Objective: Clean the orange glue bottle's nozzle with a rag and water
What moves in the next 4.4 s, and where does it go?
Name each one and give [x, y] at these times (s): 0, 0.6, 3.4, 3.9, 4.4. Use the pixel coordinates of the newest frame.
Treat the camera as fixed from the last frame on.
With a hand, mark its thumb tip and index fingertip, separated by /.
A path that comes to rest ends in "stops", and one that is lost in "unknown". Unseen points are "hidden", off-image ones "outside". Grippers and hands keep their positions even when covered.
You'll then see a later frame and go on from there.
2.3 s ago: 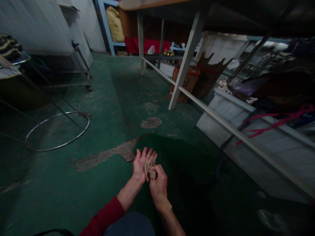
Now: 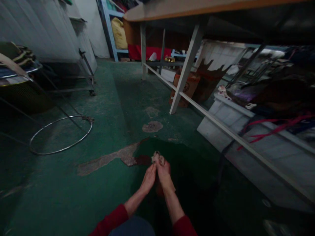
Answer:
beige rag: [157, 158] [184, 162] [157, 152] [145, 157] [158, 157]
left hand: [157, 166]/[160, 162] [157, 163]/[162, 155] [162, 159]/[162, 160] [149, 149]/[153, 150] [152, 149]/[154, 153]
right hand: [155, 159]/[154, 160] [179, 161]/[178, 159] [164, 152]/[157, 154] [147, 178]/[143, 164] [163, 165]/[159, 157]

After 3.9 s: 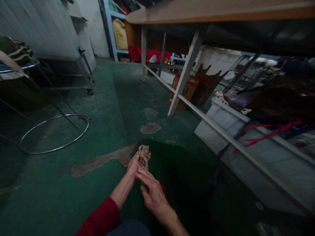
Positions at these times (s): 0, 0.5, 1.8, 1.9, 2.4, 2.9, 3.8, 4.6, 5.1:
beige rag: [143, 159] [156, 159] [163, 152] [164, 154] [173, 159] [166, 159] [166, 155] [181, 159] [166, 161]
left hand: [147, 151]/[151, 152] [150, 151]/[152, 155] [153, 152]/[165, 154] [154, 154]/[162, 154] [164, 174]/[175, 173] [163, 174]/[176, 169] [164, 165]/[169, 157] [163, 185]/[177, 173] [168, 181]/[177, 176]
right hand: [145, 181]/[141, 167] [161, 168]/[157, 159] [164, 149]/[159, 150] [164, 150]/[160, 150] [174, 152]/[170, 153] [168, 155]/[167, 156] [174, 153]/[171, 154] [179, 154]/[175, 154] [169, 155]/[166, 158]

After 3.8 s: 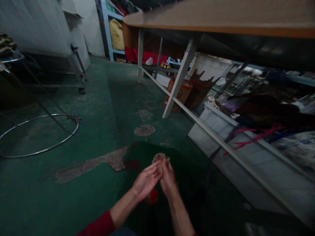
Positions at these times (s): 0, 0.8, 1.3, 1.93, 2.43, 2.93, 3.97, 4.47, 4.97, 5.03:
beige rag: [160, 159] [175, 162] [159, 165] [162, 165] [154, 174] [159, 182] [139, 184] [146, 180] [152, 177] [151, 183]
orange glue bottle with red nozzle: [153, 197] [153, 197] [153, 197] [153, 197] [153, 197] [153, 197] [131, 169] [145, 181] stops
left hand: [157, 168]/[162, 160] [156, 190]/[171, 176] [161, 185]/[170, 180] [157, 176]/[160, 160] [153, 182]/[161, 169] [153, 166]/[156, 157] [132, 172]/[128, 163] [144, 189]/[147, 175] stops
right hand: [168, 156]/[164, 157] [173, 157]/[169, 157] [163, 158]/[160, 161] [162, 165]/[160, 161] [152, 184]/[149, 182] [162, 185]/[163, 186] [142, 188]/[138, 179] unknown

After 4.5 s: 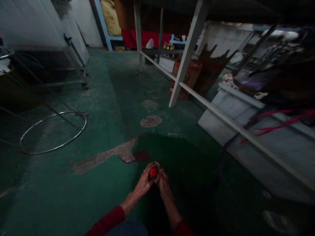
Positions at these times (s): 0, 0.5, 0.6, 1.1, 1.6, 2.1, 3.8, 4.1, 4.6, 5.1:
beige rag: [155, 170] [161, 167] [161, 172] [160, 174] [193, 184] outside hidden [285, 186] [314, 212] outside
orange glue bottle with red nozzle: [154, 173] [154, 172] [153, 174] [154, 174] [165, 162] [158, 165] [303, 227] [259, 210] outside outside
left hand: [154, 179]/[156, 165] [156, 178]/[155, 163] [156, 179]/[156, 165] [157, 170]/[154, 167] [161, 156]/[158, 151] [154, 154]/[152, 150] [287, 223]/[257, 172] [254, 207]/[243, 174] outside/[274, 199] outside/[296, 218]

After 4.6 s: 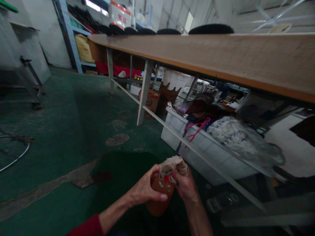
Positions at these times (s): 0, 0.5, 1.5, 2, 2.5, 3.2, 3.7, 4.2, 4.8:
beige rag: [172, 167] [172, 167] [178, 151] [172, 154] [174, 152] [168, 153] [175, 150] [167, 153] [166, 162]
orange glue bottle with red nozzle: [160, 194] [158, 199] [161, 174] [158, 184] [157, 174] [154, 173] [153, 172] [153, 174] [152, 176]
left hand: [167, 199]/[167, 170] [157, 195]/[172, 175] [151, 165]/[158, 161] [150, 164]/[170, 181] [156, 174]/[155, 161] [156, 176]/[151, 162] [154, 176]/[157, 161] [155, 178]/[155, 161] [156, 182]/[157, 164]
right hand: [169, 169]/[166, 165] [169, 170]/[165, 167] [179, 151]/[174, 150] [170, 157]/[166, 158] [171, 152]/[170, 148] [166, 151]/[164, 148] [174, 151]/[171, 151] [163, 153]/[159, 150] [163, 161]/[158, 157]

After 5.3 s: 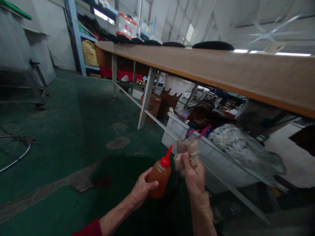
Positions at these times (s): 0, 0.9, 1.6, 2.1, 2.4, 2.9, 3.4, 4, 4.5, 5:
beige rag: [187, 153] [157, 177] [172, 169] [168, 166] [172, 173] [174, 166] [157, 172] [168, 164] [160, 181] [168, 174]
orange glue bottle with red nozzle: [159, 178] [148, 168] [152, 175] [154, 189] [154, 181] [153, 185] [147, 181] [150, 177] [145, 169] [146, 172]
left hand: [159, 184]/[162, 169] [142, 160]/[152, 154] [157, 181]/[154, 157] [154, 194]/[161, 167] [155, 184]/[158, 159] [152, 185]/[158, 166] [151, 173]/[150, 161] [145, 164]/[151, 158] [143, 160]/[142, 150] [144, 162]/[147, 154]
right hand: [180, 151]/[176, 151] [149, 182]/[157, 167] [166, 162]/[162, 156] [163, 164]/[161, 158] [168, 169]/[170, 158] [170, 166]/[166, 157] [156, 174]/[153, 166] [162, 166]/[156, 158] [159, 177]/[161, 166] [161, 174]/[162, 163]

